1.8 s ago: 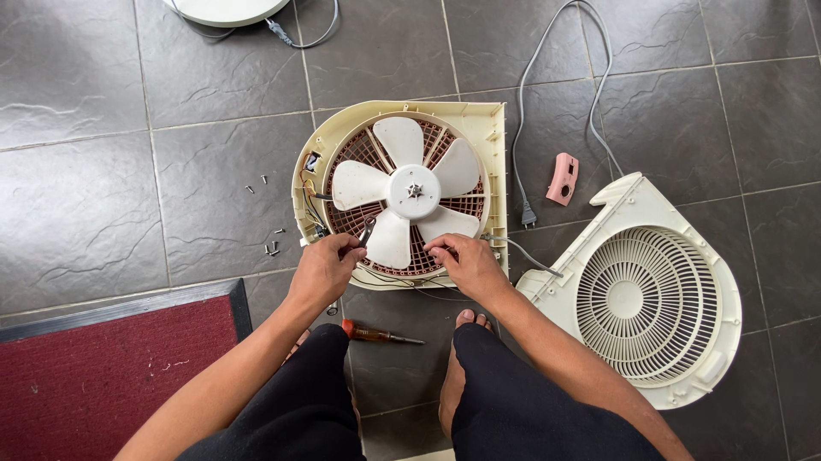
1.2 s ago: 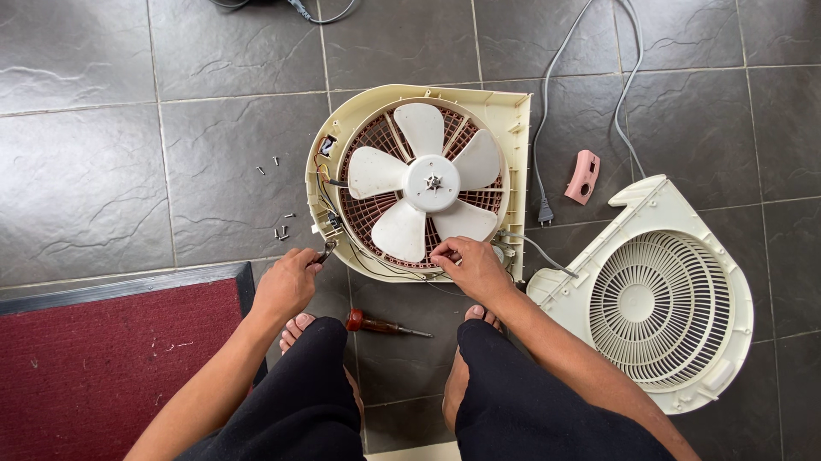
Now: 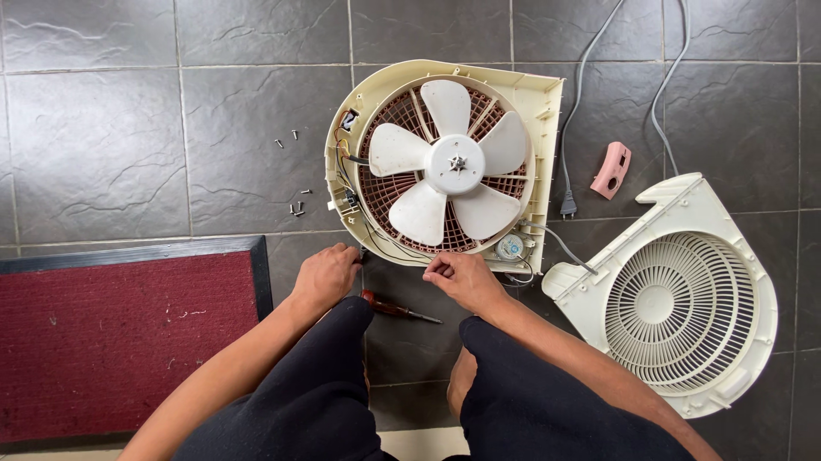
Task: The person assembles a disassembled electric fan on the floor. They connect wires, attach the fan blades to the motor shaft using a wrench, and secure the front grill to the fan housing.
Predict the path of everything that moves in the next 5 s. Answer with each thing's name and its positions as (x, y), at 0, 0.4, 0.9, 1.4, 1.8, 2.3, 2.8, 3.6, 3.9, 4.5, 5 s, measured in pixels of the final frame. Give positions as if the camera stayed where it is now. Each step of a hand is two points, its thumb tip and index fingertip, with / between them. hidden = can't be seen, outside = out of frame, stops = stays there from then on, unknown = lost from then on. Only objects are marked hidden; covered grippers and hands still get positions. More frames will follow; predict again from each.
cream fan grill cover: (670, 303) (670, 303) (670, 303) (670, 303) (670, 303) (670, 303) (670, 303) (686, 258) (749, 239) (778, 147) (684, 91)
black metal wrench: (359, 255) hidden hidden hidden hidden (385, 264) stops
thin fan wire: (423, 262) (445, 269) (495, 273) (540, 281) (502, 251) stops
left hand: (358, 266)/(353, 261) (362, 265)/(359, 265) (457, 260)/(454, 258) (539, 292)/(544, 271) (591, 306)/(613, 276) (579, 309)/(618, 283) (569, 304)/(616, 279) (579, 295)/(608, 277) (615, 303)/(648, 277) (666, 307)/(708, 265) (626, 253)/(643, 231)
right hand: (426, 276)/(430, 273) (481, 261)/(476, 255) (551, 270)/(553, 267) (565, 270)/(562, 267) (603, 292)/(607, 283) (624, 313)/(639, 308) (602, 333)/(616, 311) (629, 342)/(663, 320) (735, 356)/(791, 389) (744, 270)/outside (694, 212)/(776, 180)

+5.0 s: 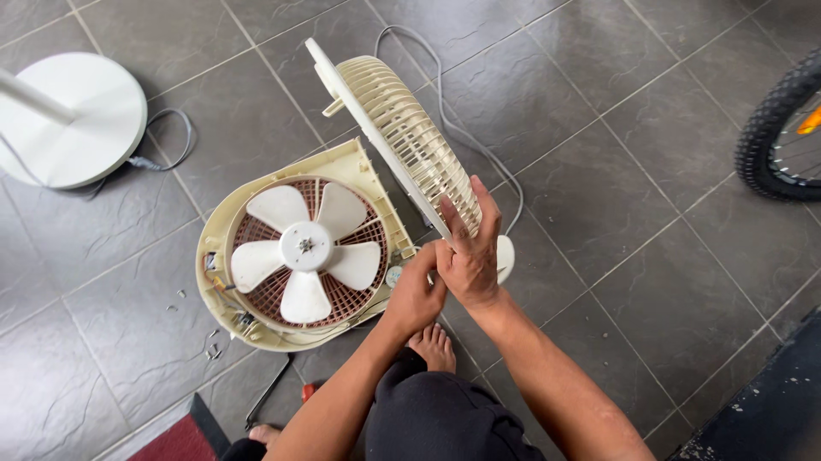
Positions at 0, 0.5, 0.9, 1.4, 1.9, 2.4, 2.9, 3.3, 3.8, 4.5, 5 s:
cream fan grill cover: (404, 154) (332, 225) (314, 247) (299, 246) (296, 253) (303, 255) (292, 254) (290, 257) (291, 258) stops
thin fan wire: (383, 316) (383, 316) (383, 316) (383, 316) (383, 316) (383, 316) (383, 316) (408, 312) hidden hidden hidden
left hand: (447, 273)/(450, 251) (228, 260)/(270, 236) (226, 271)/(243, 256) (214, 327)/(220, 312) (218, 330)/(223, 316) (232, 331)/(238, 317) (222, 337)/(224, 325) (222, 337)/(223, 325) (222, 338)/(224, 325) (225, 337)/(229, 323) (230, 340)/(233, 327)
right hand: (447, 229)/(442, 197) (374, 275)/(352, 278) (357, 305)/(332, 308) (380, 320)/(361, 297) (443, 251)/(438, 231) (438, 272)/(439, 244) (463, 276)/(462, 258) (437, 303)/(436, 301) (423, 290)/(432, 280) (430, 296)/(430, 284) (430, 297)/(432, 284)

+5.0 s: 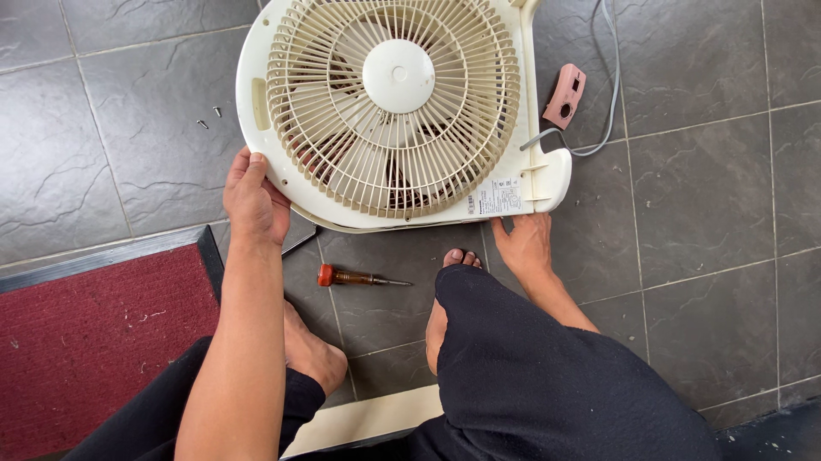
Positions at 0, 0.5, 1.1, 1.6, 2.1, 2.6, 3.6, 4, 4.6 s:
left hand: (256, 154)/(264, 140) (261, 157)/(268, 143) (262, 163)/(269, 151) (266, 159)/(273, 147) (265, 161)/(253, 148) (282, 162)/(251, 150) (316, 134)/(260, 119) (258, 139)/(254, 127) (258, 131)/(253, 119)
right hand: (492, 215)/(499, 202) (459, 255)/(456, 225) (499, 262)/(481, 253) (528, 191)/(533, 155) (529, 170)/(527, 151) (525, 171)/(524, 155) (520, 101)/(523, 89) (509, 109)/(519, 104) (514, 108)/(516, 101)

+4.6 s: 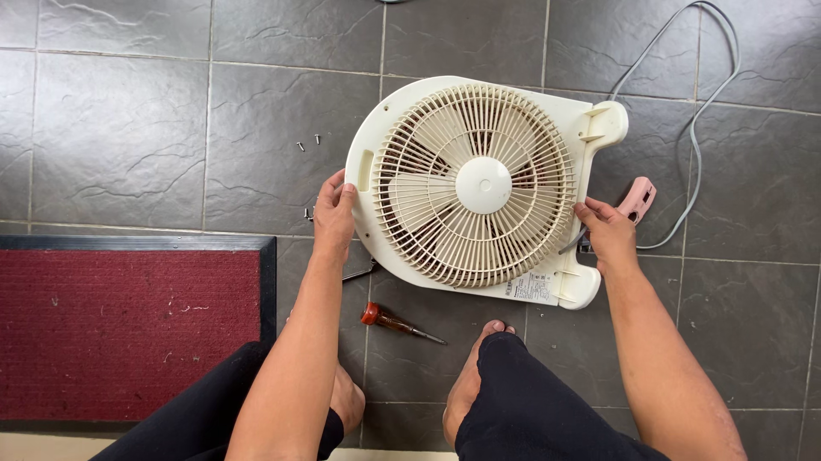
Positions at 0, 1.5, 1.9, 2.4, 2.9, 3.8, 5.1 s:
cream fan grill cover: (473, 186) (467, 182) (461, 179) stops
fan housing with white blades: (466, 188) (461, 186) (454, 185) (453, 185) (451, 182) stops
left hand: (351, 186)/(346, 172) (359, 184)/(344, 162) (353, 174)/(345, 166) (349, 175)/(344, 172) (346, 172)/(342, 170) (346, 177)/(346, 167) (354, 197)/(353, 196)
right hand: (578, 207)/(580, 199) (574, 194)/(568, 189) (571, 193)/(567, 189) (591, 295)/(572, 261) (567, 296)/(558, 271) (534, 287)/(532, 279) (526, 287)/(529, 281)

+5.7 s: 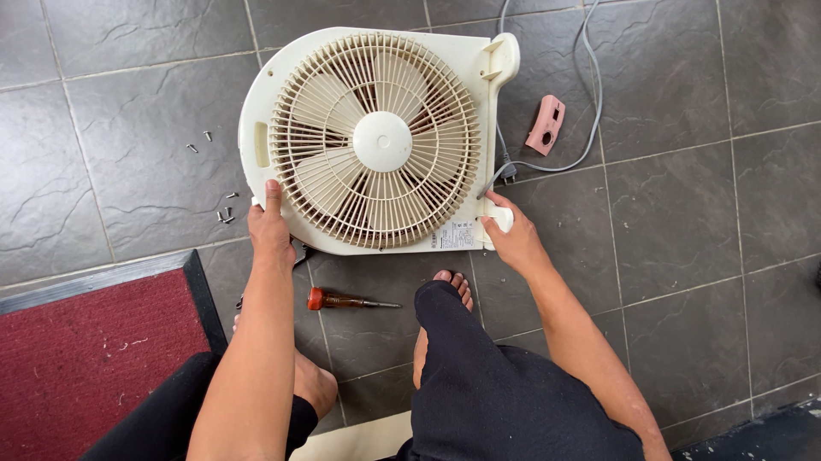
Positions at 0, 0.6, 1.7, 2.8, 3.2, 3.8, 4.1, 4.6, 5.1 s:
cream fan grill cover: (376, 141) (374, 145) (381, 146) (401, 155) (403, 142) (407, 123) (405, 122) (391, 106) (378, 106)
fan housing with white blades: (373, 149) (373, 153) (384, 155) (410, 178) (408, 166) (403, 160) (399, 163) (387, 164) (370, 176)
left hand: (271, 183)/(277, 186) (267, 181)/(274, 187) (266, 184)/(282, 186) (295, 167)/(297, 182) (290, 161)/(297, 171) (275, 155)/(291, 164) (277, 154)/(295, 162) (243, 131)/(267, 141) (239, 137)/(255, 151)
right hand: (485, 218)/(488, 192) (506, 184)/(498, 184) (490, 208)/(483, 192) (493, 225)/(488, 208) (501, 206)/(489, 195) (541, 201)/(515, 176) (510, 218)/(515, 184) (554, 166)/(535, 147) (479, 227)/(487, 154)

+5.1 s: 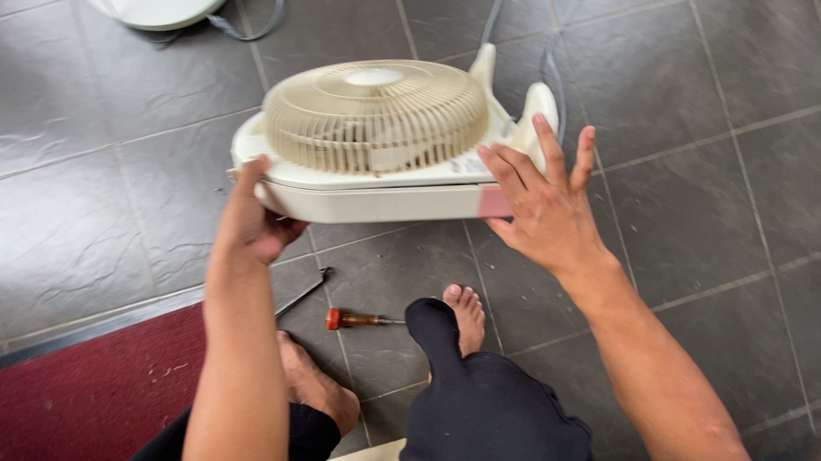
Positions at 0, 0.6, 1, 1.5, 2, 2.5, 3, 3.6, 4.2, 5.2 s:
cream fan grill cover: (381, 122) (370, 124) (353, 141) (361, 141) (367, 142) (386, 138) (371, 143) (380, 139) stops
fan housing with white blades: (378, 186) (372, 186) (358, 191) (367, 185) (369, 180) (386, 168) (371, 170) (381, 166) (380, 161) (376, 160)
left hand: (261, 159)/(276, 174) (289, 164)/(288, 161) (294, 187)/(291, 187) (267, 196)/(292, 199) (281, 199)/(309, 187) (284, 203)/(305, 199) (283, 207)/(312, 192) (287, 207)/(313, 201) (287, 186)/(316, 187) (295, 184)/(317, 193)
right hand: (484, 225)/(483, 153) (472, 235)/(468, 170) (368, 128)/(366, 103) (349, 120)/(356, 93) (369, 114)/(374, 83) (487, 158)/(489, 159) (476, 210)/(510, 174) (496, 208)/(511, 209) stops

